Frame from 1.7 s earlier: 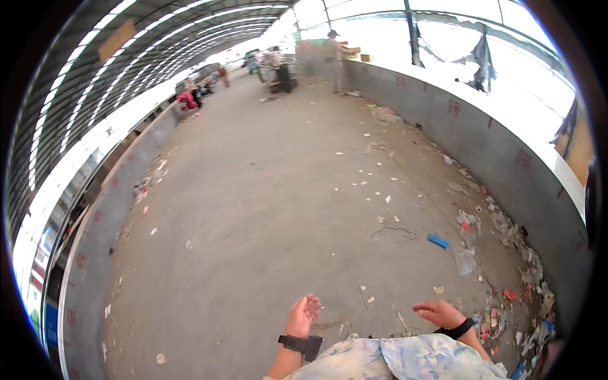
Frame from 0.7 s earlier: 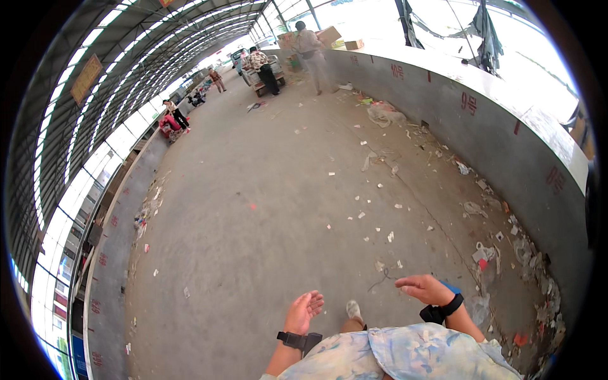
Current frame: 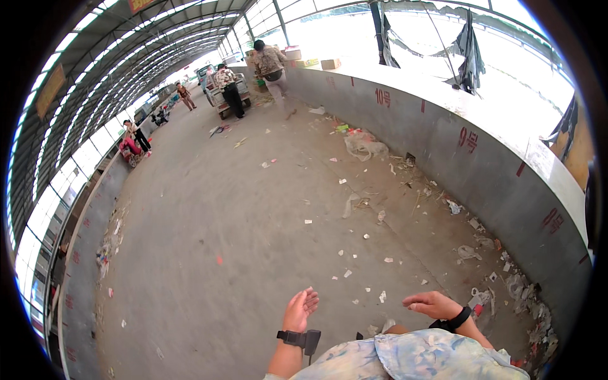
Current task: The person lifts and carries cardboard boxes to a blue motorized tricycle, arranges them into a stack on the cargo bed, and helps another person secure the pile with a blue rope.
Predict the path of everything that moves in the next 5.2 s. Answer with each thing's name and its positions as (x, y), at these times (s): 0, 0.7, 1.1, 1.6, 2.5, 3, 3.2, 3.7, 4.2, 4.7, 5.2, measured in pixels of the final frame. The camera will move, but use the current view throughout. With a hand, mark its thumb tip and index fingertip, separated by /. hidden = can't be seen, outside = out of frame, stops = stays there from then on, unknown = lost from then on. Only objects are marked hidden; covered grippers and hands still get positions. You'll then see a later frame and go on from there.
left hand: (303, 292)/(310, 290) (303, 205)/(308, 208) (286, 176)/(290, 178) (286, 132)/(289, 134) (278, 112)/(281, 114) (282, 96)/(284, 98) (285, 92)/(287, 94) (290, 85)/(291, 88) (286, 80)/(288, 81) (289, 74)/(291, 76) (312, 63)/(314, 67)
right hand: (414, 305)/(406, 301) (376, 175)/(370, 177) (348, 138)/(344, 140) (331, 120)/(329, 123) (312, 89)/(310, 91) (309, 83)/(308, 85) (309, 79)/(308, 81) (312, 72)/(311, 74) (309, 67)/(308, 68) (325, 58)/(327, 58) (341, 61)/(346, 63)

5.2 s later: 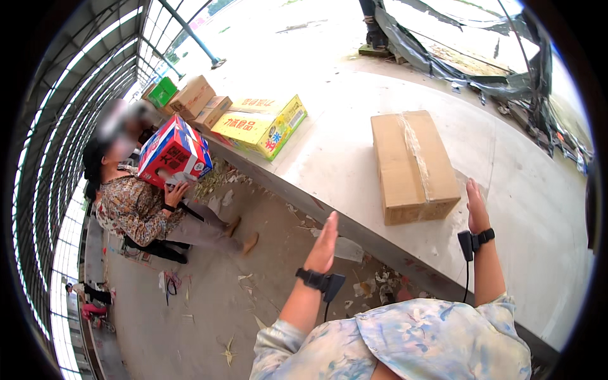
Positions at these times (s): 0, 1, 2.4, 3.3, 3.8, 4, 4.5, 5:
small taped brown box with red cartoon print: (413, 166) (360, 196) (292, 373) hidden hidden hidden hidden hidden
left hand: (328, 221)/(336, 215) (337, 250)/(335, 235) outside unknown
right hand: (468, 183)/(469, 176) (413, 207)/(408, 191) (312, 340)/(299, 332) outside outside outside unknown

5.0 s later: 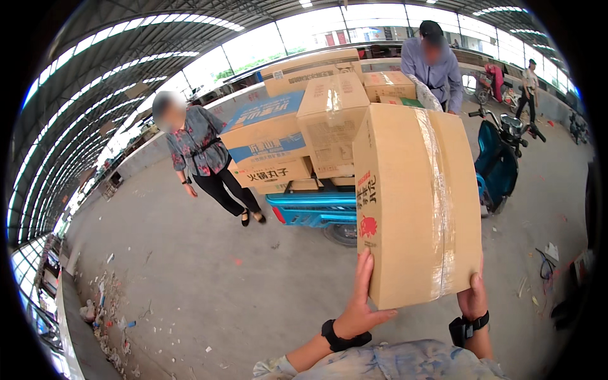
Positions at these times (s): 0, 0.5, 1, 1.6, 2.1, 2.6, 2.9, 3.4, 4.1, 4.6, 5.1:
small taped brown box with red cartoon print: (418, 204) (306, 156) (212, 135) (188, 109) (181, 113) (198, 108) (211, 100) (238, 100) (257, 108) (260, 113) (245, 101)
blue-topped Yi Meng Spring box: (266, 128) (266, 128) (266, 128) (266, 128) (266, 128) (266, 128) (266, 128) (266, 128) (266, 128) (306, 171) (294, 151)
left hand: (396, 311)/(369, 256) (311, 258)/(275, 206) (195, 212)/(201, 190) (155, 169)/(158, 163) unknown
right hand: (478, 276)/(472, 243) (390, 211)/(389, 186) (263, 181)/(284, 157) (207, 142)/(216, 126) (192, 144)/(204, 131) (205, 134)/(222, 124) (216, 127)/(232, 119) (228, 122)/(240, 117) (234, 126)/(236, 117) (239, 143)/(253, 148) (234, 130)/(252, 134)

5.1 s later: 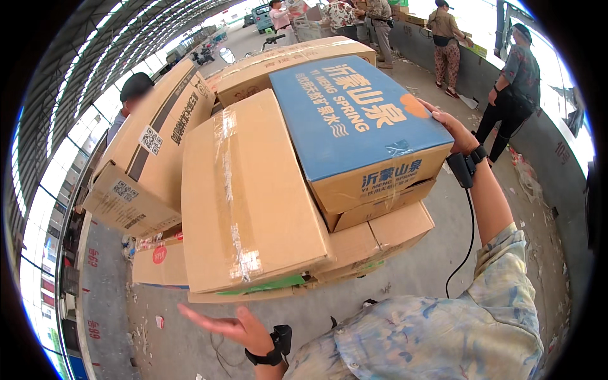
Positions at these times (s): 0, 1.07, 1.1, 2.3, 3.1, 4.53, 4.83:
small taped brown box with red cartoon print: (249, 195) (249, 195) (249, 195) (249, 195) (238, 209) (180, 235) (180, 235)
blue-topped Yi Meng Spring box: (361, 128) (365, 136) (364, 134) (372, 151) (385, 143) (302, 156) (302, 156)
long brown box with black stripe and snowman: (152, 152) (152, 152) (152, 152) (152, 152) (152, 152) (152, 152) (139, 177)
left hand: (233, 309)/(191, 303) (347, 179)/(342, 161) (346, 178)/(341, 158) (371, 239)/(355, 189) (255, 264)/(215, 220) (112, 233)/(115, 222) (119, 218)/(129, 198)
right hand: (435, 109)/(413, 101) (444, 129)/(415, 129) (444, 130)/(414, 129) (440, 178)/(426, 173) (483, 161)/(457, 150) outside/(460, 263) (140, 206)/(161, 165)

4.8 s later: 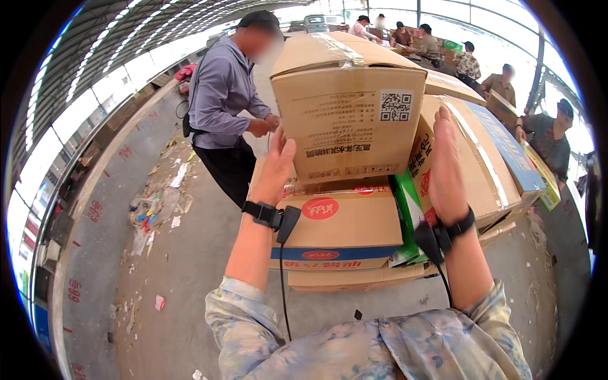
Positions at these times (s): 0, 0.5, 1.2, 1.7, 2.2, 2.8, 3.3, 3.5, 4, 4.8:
long brown box with black stripe and snowman: (347, 104) (358, 117) (372, 152) (382, 135) (388, 143) (378, 140) (375, 138) (375, 138) (337, 145) (374, 138)
left hand: (292, 136)/(291, 123) (310, 172)/(284, 137) (302, 228)/(300, 210) (276, 236)/(286, 205) (275, 231)/(277, 203) (274, 236)/(275, 213) (213, 237)/(214, 222) (216, 231)/(220, 220) (261, 229)/(258, 208) (279, 205)/(275, 172)
right hand: (446, 132)/(437, 111) (430, 158)/(420, 139) (428, 237)/(453, 198) (429, 251)/(449, 205) (467, 258)/(475, 224) (500, 237)/(502, 214) (516, 237)/(517, 209) (529, 227)/(529, 173) (400, 151)/(387, 113) (499, 125)/(469, 121)

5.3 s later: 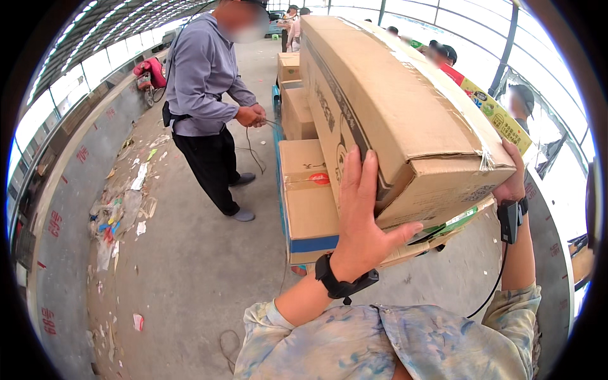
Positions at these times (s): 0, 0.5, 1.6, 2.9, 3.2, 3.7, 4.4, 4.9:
long brown box with black stripe and snowman: (399, 123) (393, 133) (362, 136) (312, 147) (326, 146) (357, 127) hidden hidden
left hand: (418, 227)/(369, 152) (387, 222)/(337, 161) (353, 221)/(297, 164) (275, 201)/(271, 186) (278, 213)/(268, 194) (312, 216)/(302, 187) (246, 110)/(255, 108) (292, 94)/(282, 101)
right hand: (505, 137)/(485, 128) (499, 135)/(475, 121) (477, 125)/(450, 119) (417, 214)/(405, 188) (403, 234)/(401, 213) (457, 205)/(441, 190) unknown

